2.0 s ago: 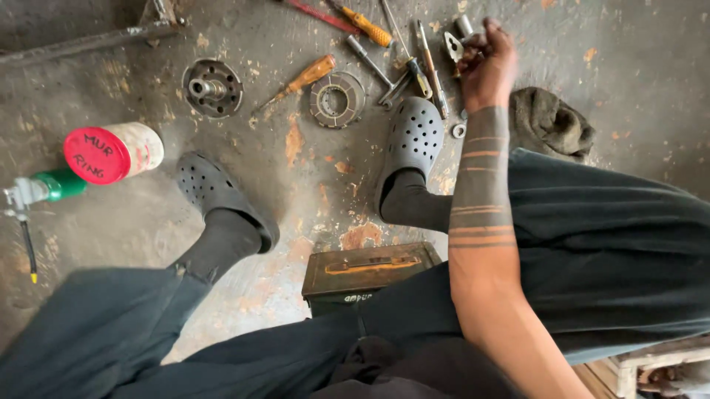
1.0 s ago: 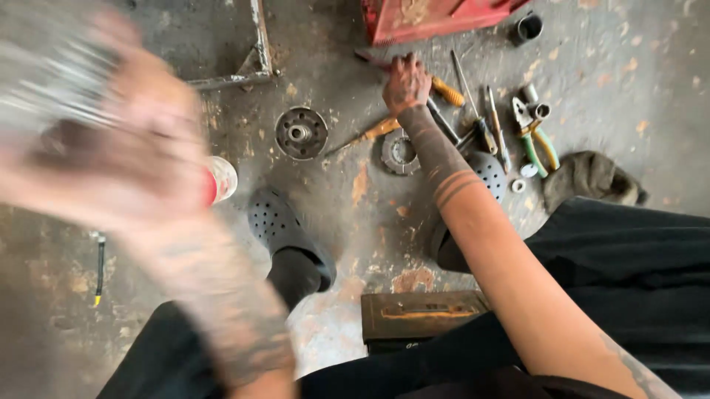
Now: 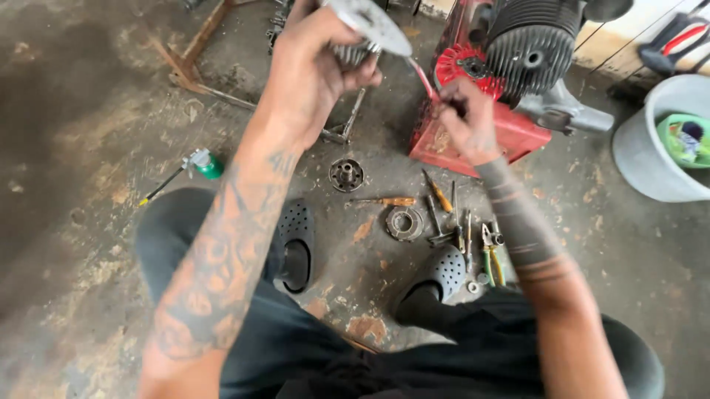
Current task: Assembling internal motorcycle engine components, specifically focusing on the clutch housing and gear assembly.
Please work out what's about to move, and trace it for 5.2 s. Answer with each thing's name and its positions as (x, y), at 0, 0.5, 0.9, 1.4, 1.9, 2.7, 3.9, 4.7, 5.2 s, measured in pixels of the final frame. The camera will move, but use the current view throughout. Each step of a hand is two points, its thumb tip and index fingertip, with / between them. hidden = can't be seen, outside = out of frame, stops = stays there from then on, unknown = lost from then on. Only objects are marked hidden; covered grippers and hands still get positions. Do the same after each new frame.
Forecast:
silver perforated clutch hub disc: (366, 27) (361, 74) (341, 65) (363, 69) (357, 65) (352, 74) (371, 81) (376, 88) (377, 85)
red-handled wire brush: (424, 81) (428, 73) (404, 34) (403, 43) (401, 62) (400, 49) (353, 73) (390, 51) (381, 50)
left hand: (352, 27)/outside (317, 75)/(359, 68) (308, 57)/(325, 51) (334, 57)/(345, 60) (329, 54)/(343, 57) (320, 65)/(333, 64) (361, 95)/(368, 69) (367, 74)/(383, 61) (379, 83)/(388, 67)
right hand: (443, 111)/(441, 100) (449, 101)/(442, 91) (427, 70)/(429, 60) (430, 82)/(429, 79) (424, 93)/(426, 89) (436, 98)/(428, 90) (395, 103)/(399, 99) (420, 83)/(422, 80) (416, 84)/(419, 74)

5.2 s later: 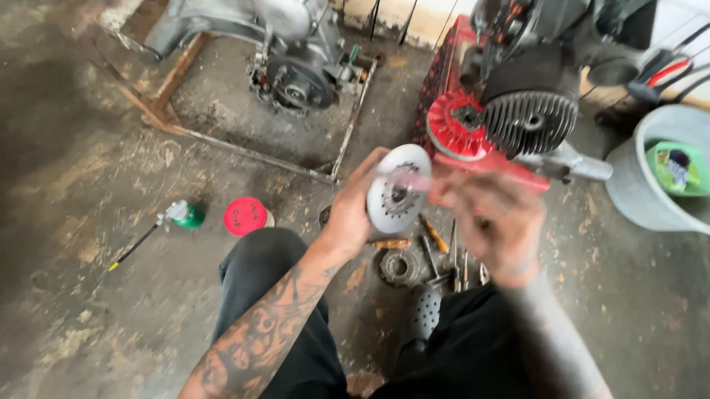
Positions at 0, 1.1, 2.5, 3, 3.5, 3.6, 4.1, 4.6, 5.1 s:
silver perforated clutch hub disc: (399, 190) (376, 164) (396, 183) (389, 179) (382, 169) (375, 166) (365, 163) (380, 170) (395, 176)
red-handled wire brush: (416, 181) (420, 166) (419, 188) (411, 194) (415, 185) (401, 198) (381, 211) (395, 204) (439, 197)
left hand: (402, 190)/(409, 171) (337, 161)/(355, 159) (366, 178)/(384, 168) (357, 174)/(374, 154) (346, 162)/(368, 146) (339, 168)/(360, 157) (331, 171)/(353, 157) (345, 172)/(365, 160) (357, 173)/(381, 166)
right hand: (444, 196)/(447, 186) (448, 189)/(447, 183) (456, 203)/(454, 180) (443, 195)/(450, 198) (447, 191)/(446, 186) (433, 205)/(435, 196) (433, 213)/(433, 202) (449, 201)/(450, 197) (458, 191)/(455, 187)

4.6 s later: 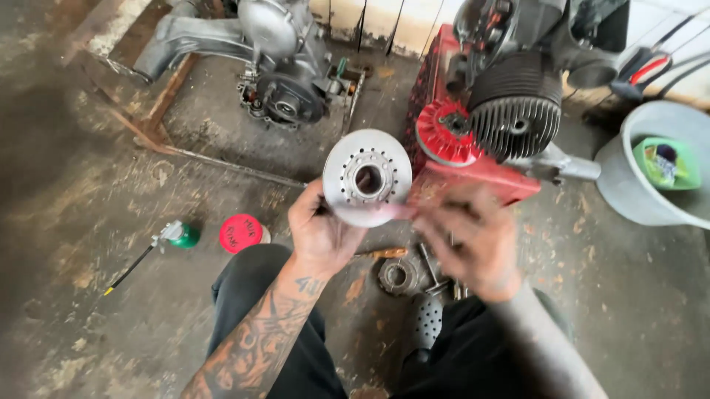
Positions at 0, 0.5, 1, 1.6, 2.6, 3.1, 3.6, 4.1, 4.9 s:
silver perforated clutch hub disc: (367, 178) (383, 183) (391, 190) (391, 187) (371, 166) (366, 156) (365, 154) (360, 168) (374, 186)
red-handled wire brush: (386, 211) (429, 202) (436, 182) (416, 193) (435, 163) (433, 162) (446, 192) (380, 213) (384, 224)
left hand: (334, 181)/(352, 169) (346, 182)/(369, 174) (364, 193)/(383, 161) (366, 192)/(383, 159) (335, 175)/(351, 155) (332, 172)/(345, 150) (333, 169)/(345, 147) (333, 172)/(350, 158) (353, 184)/(363, 180)
right hand: (439, 205)/(439, 201) (446, 195)/(444, 191) (447, 192)/(459, 190) (440, 194)/(453, 197) (451, 189)/(465, 190) (454, 183)/(467, 194) (450, 199)/(461, 200) (433, 213)/(440, 215) (434, 213)/(445, 209)

